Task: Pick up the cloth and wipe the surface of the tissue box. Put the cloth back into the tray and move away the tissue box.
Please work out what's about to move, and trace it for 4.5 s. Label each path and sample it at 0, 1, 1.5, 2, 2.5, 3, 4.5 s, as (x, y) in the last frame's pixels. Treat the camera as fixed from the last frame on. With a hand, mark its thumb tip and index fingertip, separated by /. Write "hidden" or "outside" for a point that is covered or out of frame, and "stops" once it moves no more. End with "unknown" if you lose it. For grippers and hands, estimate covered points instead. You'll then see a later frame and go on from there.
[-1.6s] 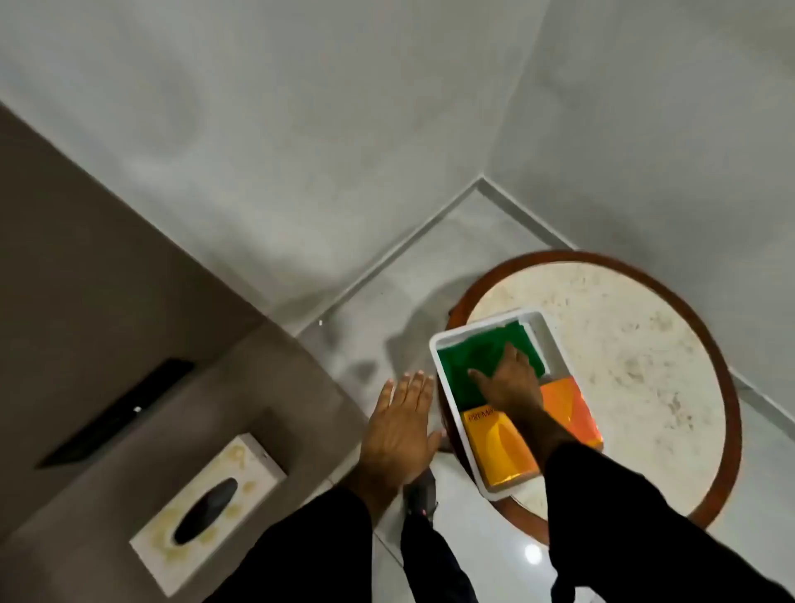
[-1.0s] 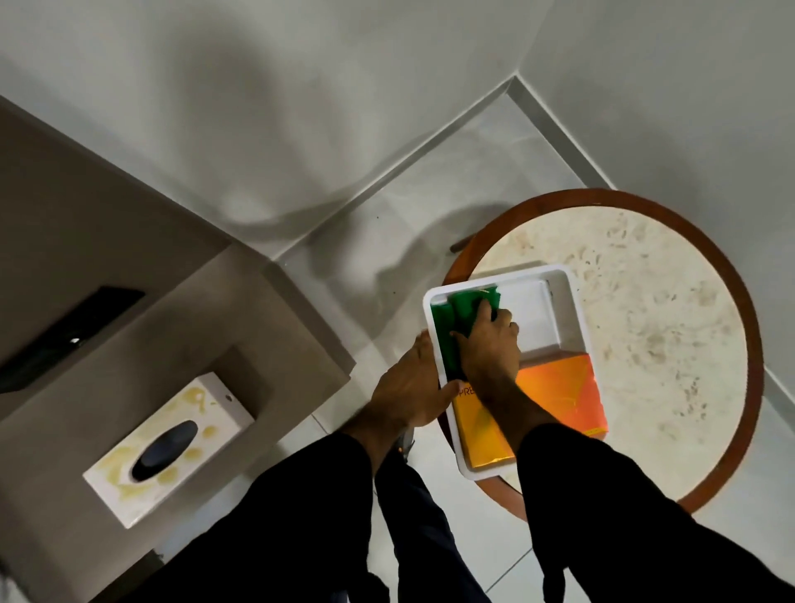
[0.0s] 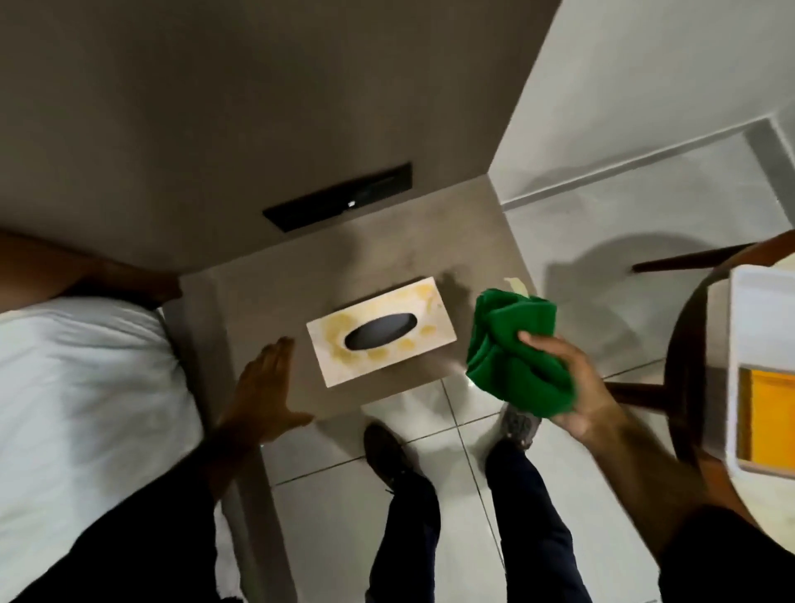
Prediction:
green cloth: (517, 353) (422, 335) (387, 358) (346, 360) (369, 331) (428, 337) outside
left hand: (316, 422)/(286, 342) (337, 394)/(308, 316) (335, 394)/(308, 317) (332, 380)/(309, 319) (336, 394)/(306, 317) (336, 391)/(306, 315) (578, 407)/(587, 351)
right hand: (526, 334)/(506, 319) (401, 369)/(409, 331) (376, 389)/(365, 352) (344, 396)/(312, 363) (364, 336)/(350, 297) (434, 344)/(433, 299) outside

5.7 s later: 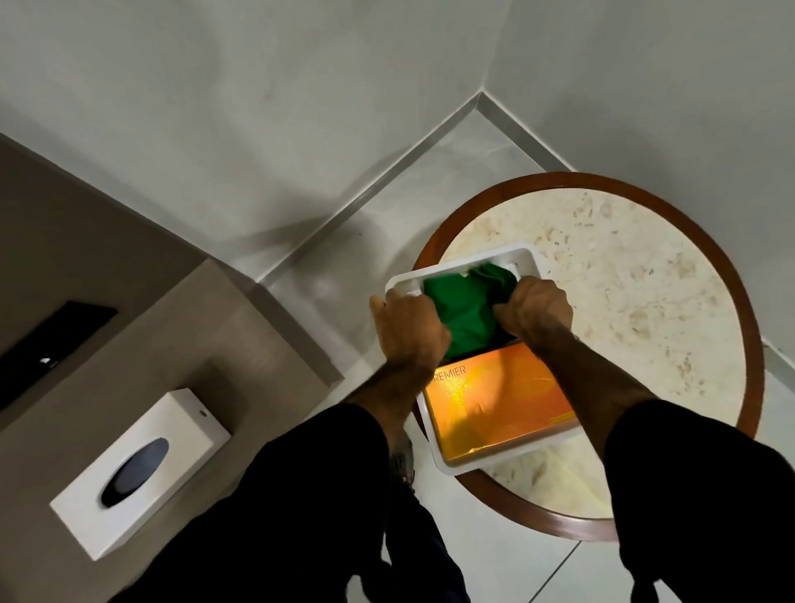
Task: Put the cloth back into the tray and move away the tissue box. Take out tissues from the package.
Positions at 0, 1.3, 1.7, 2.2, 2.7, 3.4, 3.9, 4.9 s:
white tissue box lid with oval opening: (137, 472) (139, 469) (105, 442) (102, 432) (95, 422) (131, 520) (135, 499) (142, 505)
grey tissue box base: hidden (156, 463) (122, 436) (119, 426) (111, 417) (116, 425) stops
left hand: (440, 318)/(421, 312) (62, 514)/(86, 513) (37, 491)/(55, 486) (31, 476)/(61, 485) (11, 463)/(40, 476) outside/(62, 573) (84, 566)/(76, 553) (443, 481)/(429, 419)
right hand: (497, 304)/(517, 302) (172, 412)/(203, 416) (144, 394)/(168, 391) (140, 383)/(169, 391) (131, 378)/(168, 375) (193, 470)/(194, 468) (190, 464)/(193, 442) (510, 495)/(521, 463)

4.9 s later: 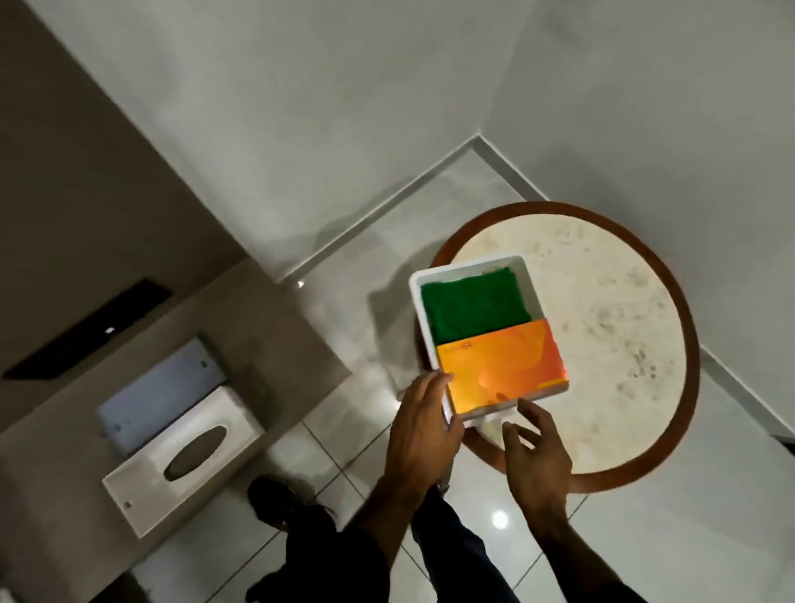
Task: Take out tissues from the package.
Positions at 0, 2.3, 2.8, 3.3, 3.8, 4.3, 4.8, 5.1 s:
orange tissue package: (502, 366) outside outside (390, 594) (486, 444) (556, 330) (513, 348) (513, 348)
stack of white tissues: hidden outside outside outside outside (712, 395) (578, 429) (467, 520)
right hand: (509, 425)/(517, 402) outside outside outside outside (794, 393)/(766, 354) (689, 419)/(644, 391) (552, 501)/(522, 478)

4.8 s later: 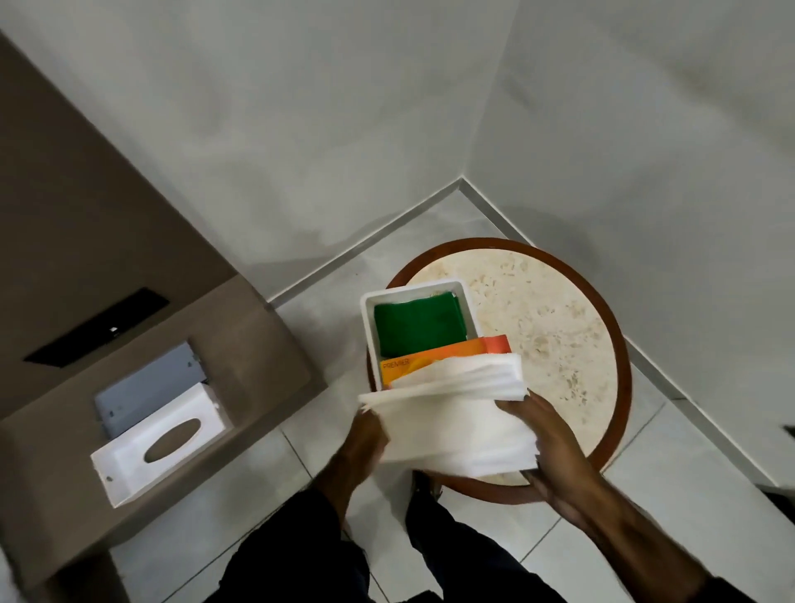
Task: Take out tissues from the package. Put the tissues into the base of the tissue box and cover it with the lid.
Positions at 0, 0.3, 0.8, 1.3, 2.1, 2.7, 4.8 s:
white tissue box lid with oval opening: (163, 444) (163, 444) (163, 444) (163, 444) (163, 444) (163, 444) (137, 417)
stack of white tissues: (450, 420) (305, 486) (14, 596) (19, 462) (127, 385) (129, 387) (83, 384)
left hand: (376, 415)/(384, 411) (288, 487)/(304, 498) (23, 578)/(78, 541) (18, 477)/(44, 463) (119, 402)/(119, 404) (116, 402)/(112, 415) (47, 428)/(73, 429)
right hand: (498, 404)/(481, 385) (371, 451)/(359, 436) (103, 550)/(135, 492) (97, 426)/(103, 410) (167, 364)/(182, 364) (177, 373)/(194, 365) (166, 361)/(179, 378)

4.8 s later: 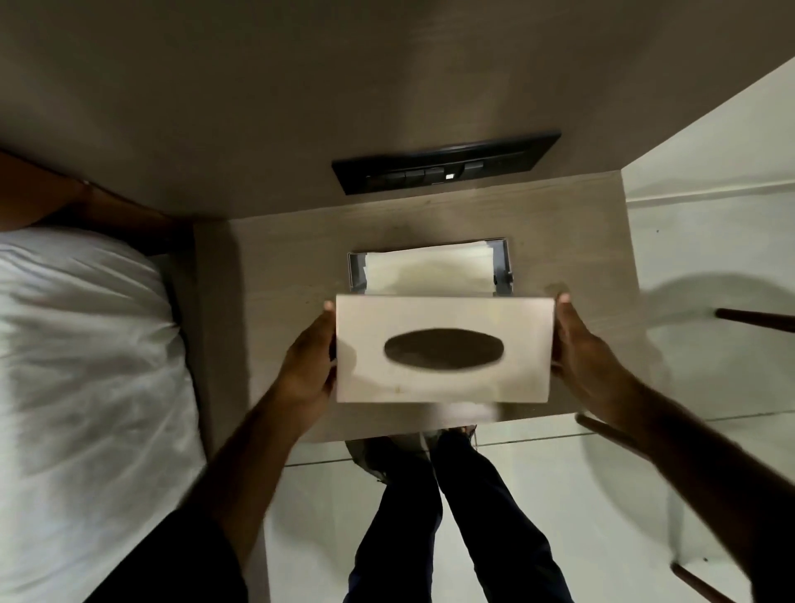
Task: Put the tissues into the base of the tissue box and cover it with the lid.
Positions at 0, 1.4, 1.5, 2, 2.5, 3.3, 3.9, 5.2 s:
white tissue box lid with oval opening: (443, 349) (434, 277) (434, 278) (431, 285) stops
stack of white tissues: (430, 271) (430, 271) (430, 271) (430, 271) (430, 271) (430, 271) (430, 271) (415, 291)
left hand: (333, 303)/(356, 316) (348, 240)/(368, 261) (347, 242)/(368, 262) (343, 252)/(366, 265) (344, 257)/(363, 268) (344, 253)/(354, 262) (396, 294)/(357, 263) (386, 364)/(347, 301)
right hand: (552, 300)/(517, 318) (522, 232)/(508, 253) (521, 233)/(510, 252) (519, 244)/(506, 257) (522, 249)/(508, 262) (520, 243)/(511, 261) (516, 248)/(512, 253) (428, 291)/(433, 274)

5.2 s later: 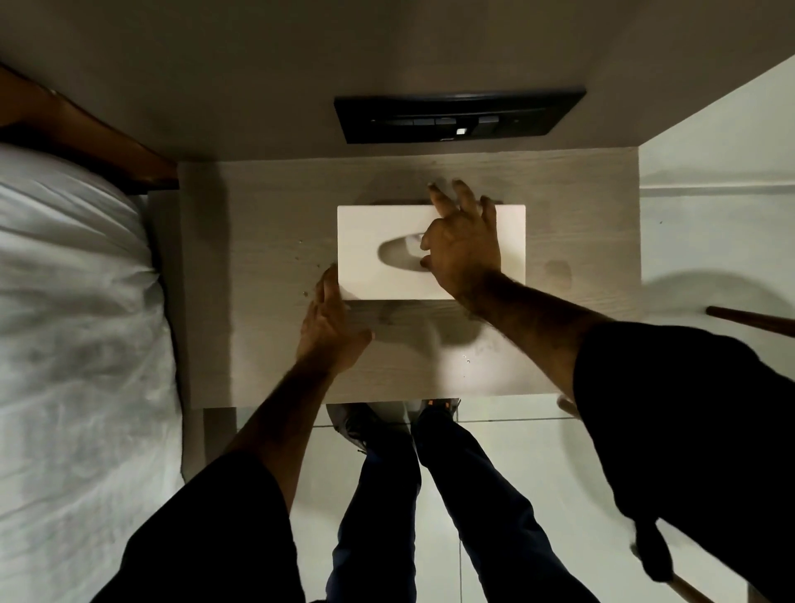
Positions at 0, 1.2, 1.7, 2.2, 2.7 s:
left hand: (375, 329)/(339, 260) (376, 340)/(335, 263) (376, 343)/(334, 265) stops
right hand: (425, 257)/(432, 240) (422, 254)/(431, 247) (425, 258)/(436, 260) (435, 258)/(442, 252) (438, 249)/(442, 241)

